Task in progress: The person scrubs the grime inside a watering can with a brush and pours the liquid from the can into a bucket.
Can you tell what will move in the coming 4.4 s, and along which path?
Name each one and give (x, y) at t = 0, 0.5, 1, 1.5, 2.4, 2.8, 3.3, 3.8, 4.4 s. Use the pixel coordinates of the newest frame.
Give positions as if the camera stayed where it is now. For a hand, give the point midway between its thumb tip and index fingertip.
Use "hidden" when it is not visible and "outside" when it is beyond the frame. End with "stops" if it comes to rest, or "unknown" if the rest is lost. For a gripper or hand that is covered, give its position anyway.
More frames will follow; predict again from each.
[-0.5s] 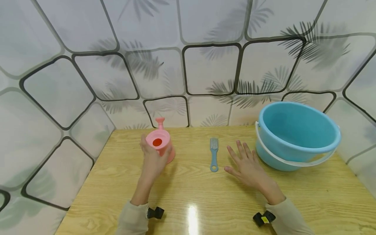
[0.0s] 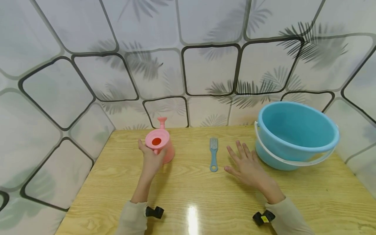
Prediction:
left hand: (152, 143) (159, 144) (161, 150) (161, 150) (160, 151) (160, 152) (159, 150) (162, 152) (162, 151)

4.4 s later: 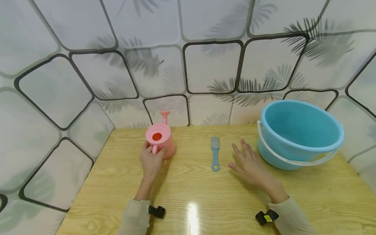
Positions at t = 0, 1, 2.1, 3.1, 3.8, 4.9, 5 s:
pink watering can: (160, 140) (164, 134) (171, 134) (177, 135) (182, 137) (185, 137) (185, 138)
blue scrub brush: (215, 153) (215, 153) (215, 154) (218, 153) (219, 148) (225, 133) (223, 134)
left hand: (163, 150) (166, 143) (173, 144) (177, 150) (180, 150) (182, 153) (182, 153)
right hand: (231, 154) (220, 155) (216, 162) (220, 165) (224, 156) (238, 135) (237, 136)

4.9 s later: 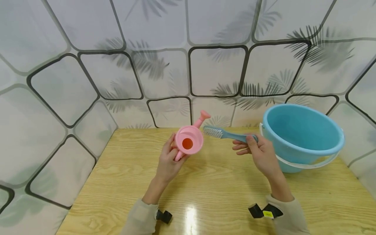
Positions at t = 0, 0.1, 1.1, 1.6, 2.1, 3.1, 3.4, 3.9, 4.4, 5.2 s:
pink watering can: (189, 139) (189, 139) (200, 147) (202, 145) (208, 145) (206, 144) (207, 144) (207, 144) (210, 147) (211, 148)
blue scrub brush: (230, 135) (228, 136) (224, 148) (222, 144) (226, 144) (223, 142) (221, 143) (218, 144) (212, 149) (212, 151)
left hand: (186, 154) (186, 155) (193, 163) (195, 161) (201, 161) (199, 160) (199, 161) (200, 161) (202, 163) (204, 163)
right hand: (242, 137) (241, 138) (237, 144) (234, 141) (238, 138) (234, 140) (231, 141) (227, 143) (217, 150) (217, 151)

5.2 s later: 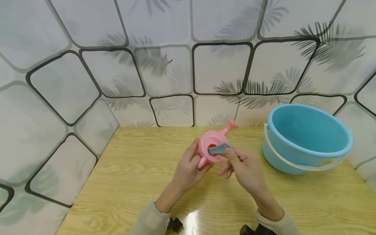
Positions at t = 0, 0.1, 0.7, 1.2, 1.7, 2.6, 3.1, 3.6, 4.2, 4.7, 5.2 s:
right hand: (220, 151) (220, 151) (222, 152) (221, 160) (228, 157) (223, 158) (222, 159) (226, 154) (223, 154) (216, 155) (213, 152)

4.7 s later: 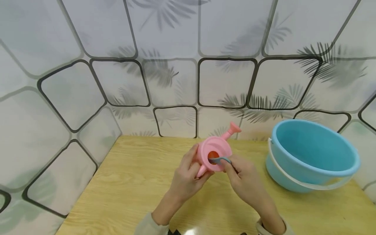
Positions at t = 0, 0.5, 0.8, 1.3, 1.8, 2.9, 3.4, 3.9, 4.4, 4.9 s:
blue scrub brush: (216, 161) (218, 162) (216, 162) (217, 161) (220, 159) (222, 158) (220, 159) (221, 159) (223, 159) (222, 157)
left hand: (206, 169) (204, 170) (206, 171) (208, 173) (208, 173) (209, 172) stops
right hand: (220, 166) (217, 163) (221, 169) (222, 166) (228, 163) (231, 162) (228, 164) (228, 164) (231, 163) (231, 160)

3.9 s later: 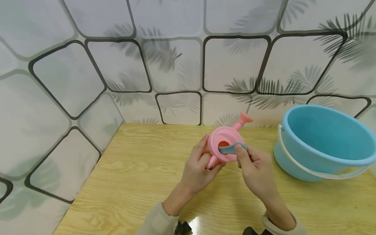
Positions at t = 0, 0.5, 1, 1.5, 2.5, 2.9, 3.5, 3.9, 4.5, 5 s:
blue scrub brush: (227, 150) (231, 149) (229, 148) (227, 145) (229, 155) (237, 157) (235, 155) (233, 154) (238, 153) (234, 154)
right hand: (235, 155) (239, 154) (239, 151) (237, 148) (232, 158) (248, 159) (244, 158) (242, 156) (250, 155) (244, 159)

